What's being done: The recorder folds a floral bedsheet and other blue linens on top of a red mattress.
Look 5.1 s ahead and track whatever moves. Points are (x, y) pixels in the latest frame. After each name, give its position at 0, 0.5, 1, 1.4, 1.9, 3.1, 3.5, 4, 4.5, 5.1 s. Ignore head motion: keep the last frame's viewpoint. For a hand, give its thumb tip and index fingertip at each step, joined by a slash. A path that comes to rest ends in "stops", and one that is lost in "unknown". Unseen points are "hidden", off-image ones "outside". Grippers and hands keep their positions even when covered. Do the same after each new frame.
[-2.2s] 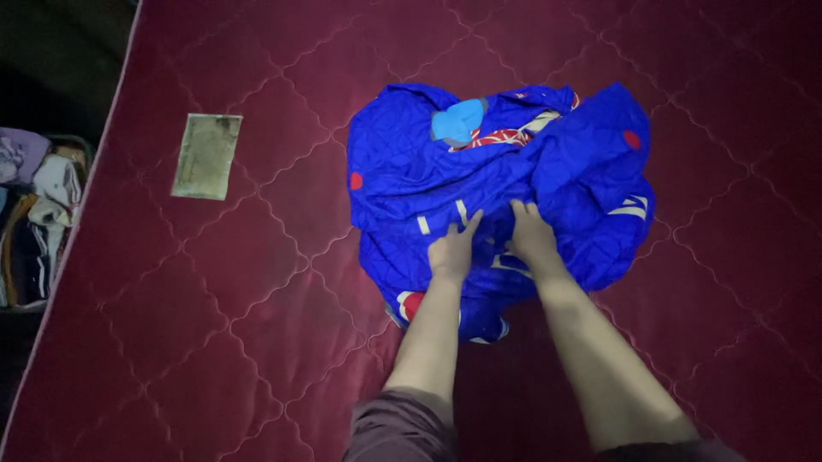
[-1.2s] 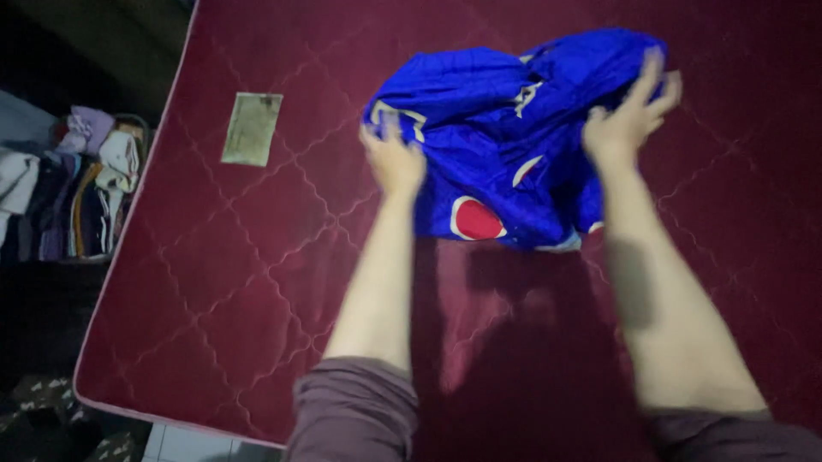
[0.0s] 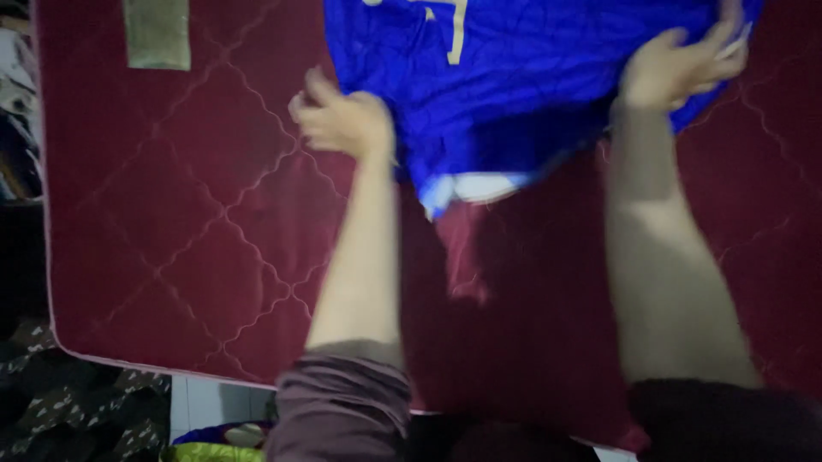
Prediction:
blue patterned bedsheet: (520, 77) (523, 74) (549, 46) (551, 22) (554, 145) (749, 283) (626, 192) (595, 175) (753, 215) (653, 227)
left hand: (347, 97)/(309, 73) (492, 200)/(489, 162) (507, 161)/(515, 143) (528, 220)/(529, 4) (646, 247)/(661, 224) outside (776, 217)/(786, 196) (818, 194)/(796, 171) outside outside
right hand: (680, 33)/(733, 6) (534, 166)/(542, 147) (627, 123)/(615, 111) (620, 55)/(647, 13) (779, 179)/(714, 167) outside outside (807, 240)/(787, 231) outside outside

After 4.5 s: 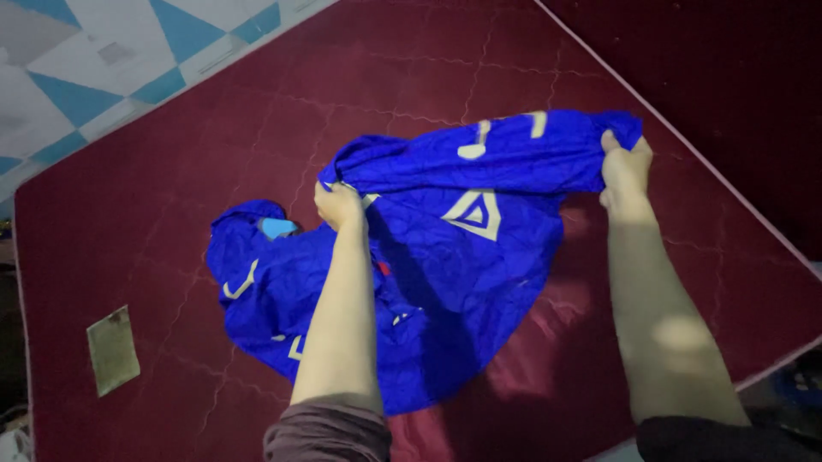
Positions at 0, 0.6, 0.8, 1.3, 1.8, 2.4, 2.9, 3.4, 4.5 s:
blue patterned bedsheet: (417, 257) (365, 294) (365, 288) (383, 292) (373, 264) (398, 213) (408, 216) (402, 194) (367, 186)
left hand: (335, 180)/(331, 180) (464, 161)/(471, 168) (455, 143)/(463, 148) (476, 198)/(463, 176) (405, 202)/(393, 179) (425, 233)/(414, 214) (387, 276)/(377, 262) (409, 249)/(366, 216) (370, 258)/(329, 254)
right hand: (599, 134)/(602, 122) (513, 202)/(494, 182) (494, 190)/(490, 179) (508, 140)/(501, 145) (609, 37)/(586, 26) (478, 164)/(484, 133) (444, 225)/(443, 196) (415, 162)/(422, 145) (355, 169)/(338, 170)

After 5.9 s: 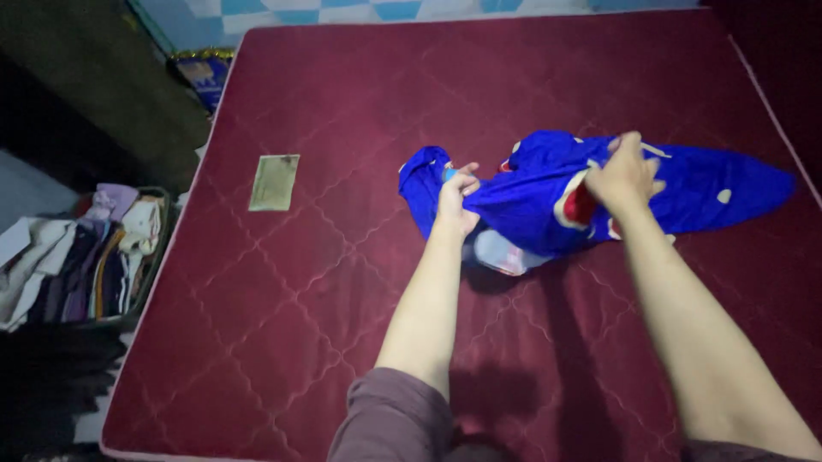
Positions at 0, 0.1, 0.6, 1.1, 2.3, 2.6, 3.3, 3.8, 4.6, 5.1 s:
blue patterned bedsheet: (572, 193) (569, 193) (550, 179) (513, 166) (482, 198) (467, 220) (499, 253) (511, 257) (453, 227) (480, 268)
left hand: (477, 176)/(483, 165) (482, 169)/(487, 156) (483, 215)/(481, 179) (456, 90)/(445, 69) (417, 176)/(411, 161) (402, 222)/(414, 228) (401, 237)/(403, 236) (440, 249)/(439, 250) (419, 193)/(427, 184) (477, 259)/(475, 256)
right hand: (595, 167)/(615, 147) (546, 163)/(552, 137) (537, 136)/(526, 127) (551, 194)/(568, 157) (414, 188)/(422, 173) (361, 268)/(357, 242) (439, 277)/(447, 264) (468, 249)/(498, 251) (456, 230)/(465, 225) (454, 272)/(448, 274)

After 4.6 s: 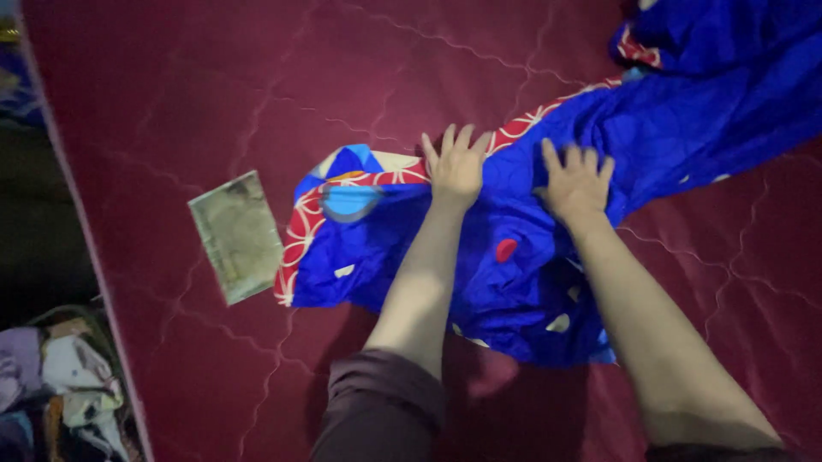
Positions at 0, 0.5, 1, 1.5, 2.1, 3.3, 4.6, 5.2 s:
blue patterned bedsheet: (552, 186) (614, 231) (570, 167) (578, 177) (598, 177) (527, 160) (568, 138) (578, 146)
left hand: (473, 156)/(477, 134) (585, 210)/(574, 204) (311, 67)/(329, 54) (496, 230)/(488, 241) (515, 131)/(483, 120) (406, 135)/(358, 105) (585, 234)/(563, 180) (587, 264)/(543, 222)
right hand: (553, 186)/(556, 170) (584, 254)/(571, 260) (588, 213)/(609, 178) (529, 193)/(576, 169) (500, 215)/(503, 221) (589, 191)/(640, 212) (611, 177)/(591, 168) (677, 155)/(643, 153)

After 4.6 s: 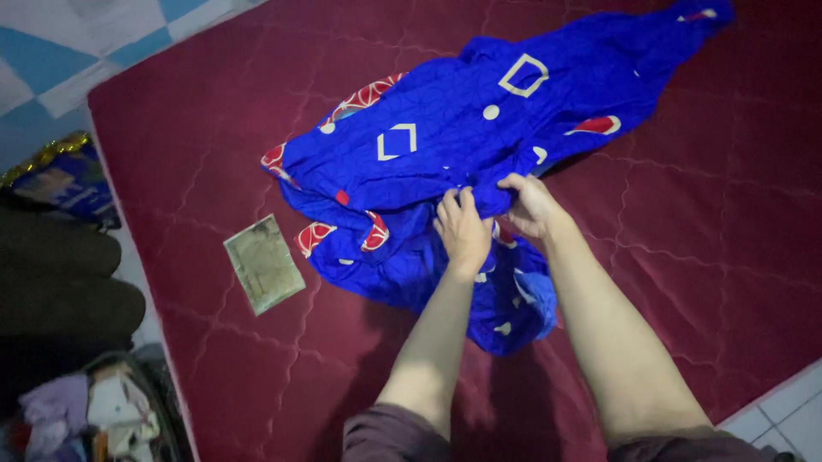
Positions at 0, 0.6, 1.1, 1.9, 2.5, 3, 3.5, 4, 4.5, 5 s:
blue patterned bedsheet: (469, 160) (475, 164) (473, 158) (486, 159) (483, 173) (482, 187) (482, 165) (485, 168) (486, 166) (478, 178)
left hand: (492, 218)/(469, 185) (488, 231)/(461, 211) (446, 186)/(443, 152) (486, 218)/(470, 189) (415, 169)/(386, 137) (440, 117)/(430, 88) (451, 138)/(427, 145) (466, 237)/(415, 177) (314, 153)/(312, 141) (418, 184)/(392, 140)
right hand: (499, 180)/(490, 178) (539, 163)/(521, 165) (615, 76)/(606, 91) (497, 174)/(495, 182) (545, 97)/(538, 94) (459, 217)/(447, 183) (486, 136)/(480, 105) (604, 10)/(545, 23) outside/(627, 4) outside

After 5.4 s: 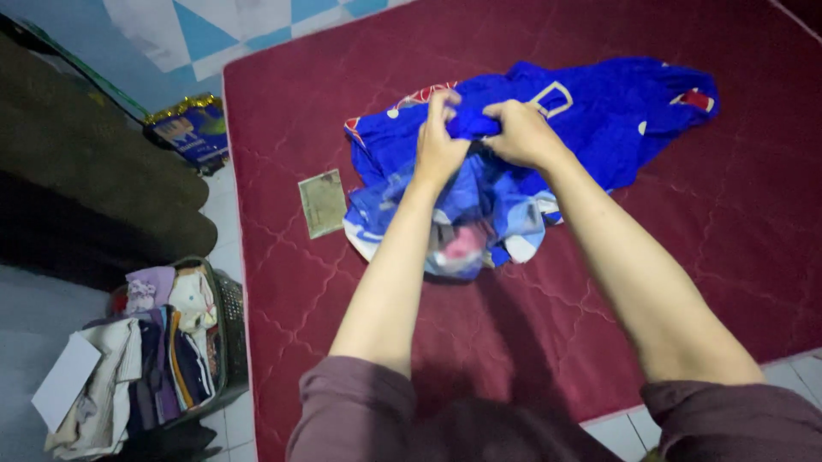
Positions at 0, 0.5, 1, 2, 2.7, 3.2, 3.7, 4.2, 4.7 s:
blue patterned bedsheet: (507, 160) (507, 155) (513, 162) (503, 156) (506, 151) (511, 160) (515, 168) (517, 152) (521, 148)
left hand: (467, 129)/(457, 99) (443, 132)/(455, 101) (413, 122)/(419, 105) (351, 118)/(352, 109) (438, 136)/(420, 116) (460, 125)/(458, 93) (470, 161)/(452, 146) (437, 167)/(433, 165) (482, 134)/(415, 97)
right hand: (480, 151)/(476, 120) (488, 156)/(495, 83) (551, 72)/(549, 70) (585, 139)/(614, 128) (515, 51)/(500, 47) (474, 105)/(518, 23) (477, 98)/(473, 104) (542, 26)/(527, 38) (495, 34)/(486, 38)

